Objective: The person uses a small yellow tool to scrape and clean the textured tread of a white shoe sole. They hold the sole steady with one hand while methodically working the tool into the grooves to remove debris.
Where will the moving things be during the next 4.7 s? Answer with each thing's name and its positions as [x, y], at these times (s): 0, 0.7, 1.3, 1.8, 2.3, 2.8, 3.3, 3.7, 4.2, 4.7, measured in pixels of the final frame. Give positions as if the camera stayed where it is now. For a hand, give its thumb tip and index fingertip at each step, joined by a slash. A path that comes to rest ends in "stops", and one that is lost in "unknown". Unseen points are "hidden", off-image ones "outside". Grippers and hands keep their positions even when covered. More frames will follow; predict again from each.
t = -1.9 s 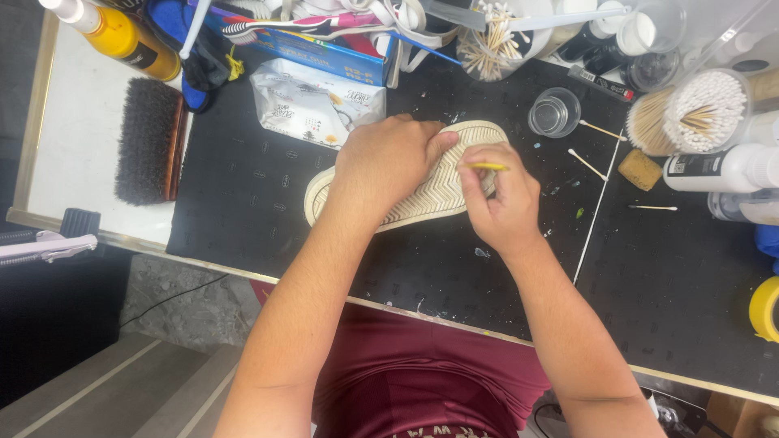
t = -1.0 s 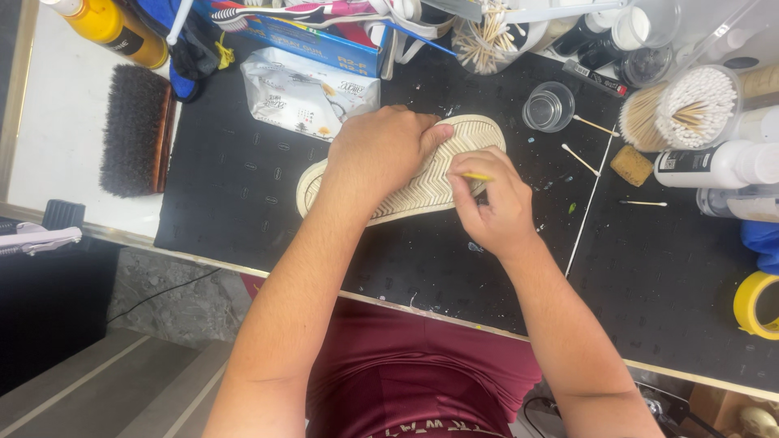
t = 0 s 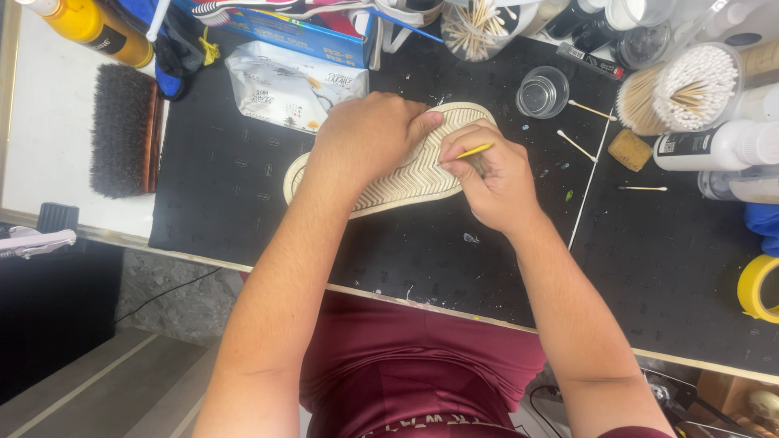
white shoe with zigzag tread sole: [391, 162] [387, 158] [386, 160] [384, 173] [382, 167] [390, 144] stops
small yellow scraping tool: [469, 152] [466, 153] [463, 152] [463, 173] [470, 166] [478, 144] [471, 143] [469, 136] [467, 140] [471, 148]
left hand: [440, 115]/[422, 122] [438, 112]/[417, 124] [438, 113]/[421, 124] [440, 134]/[420, 140] [416, 226]/[405, 121] [416, 203]/[424, 104] [414, 210]/[423, 107] stops
right hand: [448, 160]/[451, 157] [448, 159]/[449, 161] [443, 156]/[445, 160] [439, 178]/[443, 174] [442, 177]/[448, 170] [452, 158]/[457, 149] stops

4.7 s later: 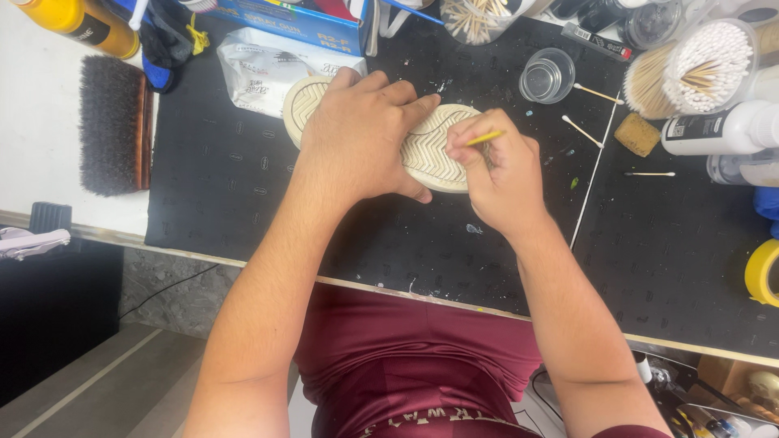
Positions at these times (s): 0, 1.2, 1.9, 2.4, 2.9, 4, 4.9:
small yellow scraping tool: [478, 139] [480, 133] [495, 170] [503, 157] [510, 142] [519, 114] [513, 138]
left hand: [417, 203]/[430, 94] [422, 205]/[434, 95] [420, 205]/[433, 95] [423, 204]/[434, 95] [425, 204]/[435, 93] [433, 192]/[429, 92] [436, 189]/[431, 88]
right hand: [457, 145]/[462, 140] [458, 140]/[465, 137] [462, 167]/[476, 168] [470, 162]/[484, 159] [478, 150]/[490, 142] [489, 122]/[502, 113] [489, 134]/[501, 129]

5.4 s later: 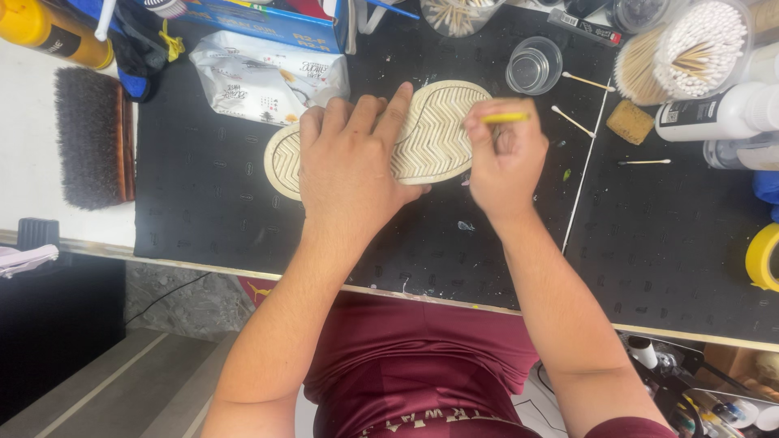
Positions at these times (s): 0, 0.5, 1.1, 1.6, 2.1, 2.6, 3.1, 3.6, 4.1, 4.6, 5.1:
small yellow scraping tool: [499, 118] [498, 119] [496, 137] [499, 136] [498, 130] [497, 127] [493, 134] [502, 140] [502, 157] [490, 141] [491, 143]
left hand: [417, 187]/[403, 80] [415, 189]/[403, 77] [410, 200]/[402, 83] [411, 197]/[404, 83] [412, 197]/[405, 83] [412, 198]/[403, 82] [413, 197]/[402, 82] [411, 197]/[401, 84] [413, 200]/[408, 101] [412, 195]/[405, 92] [412, 196]/[403, 92]
right hand: [469, 119]/[481, 114] [463, 123]/[477, 117] [460, 143]/[474, 139] [464, 144]/[477, 138] [463, 138]/[478, 133] [463, 136]/[478, 131] [462, 137]/[477, 132] [465, 145]/[481, 142] [474, 157]/[479, 149] [479, 144]/[478, 135] [474, 139]/[478, 134]

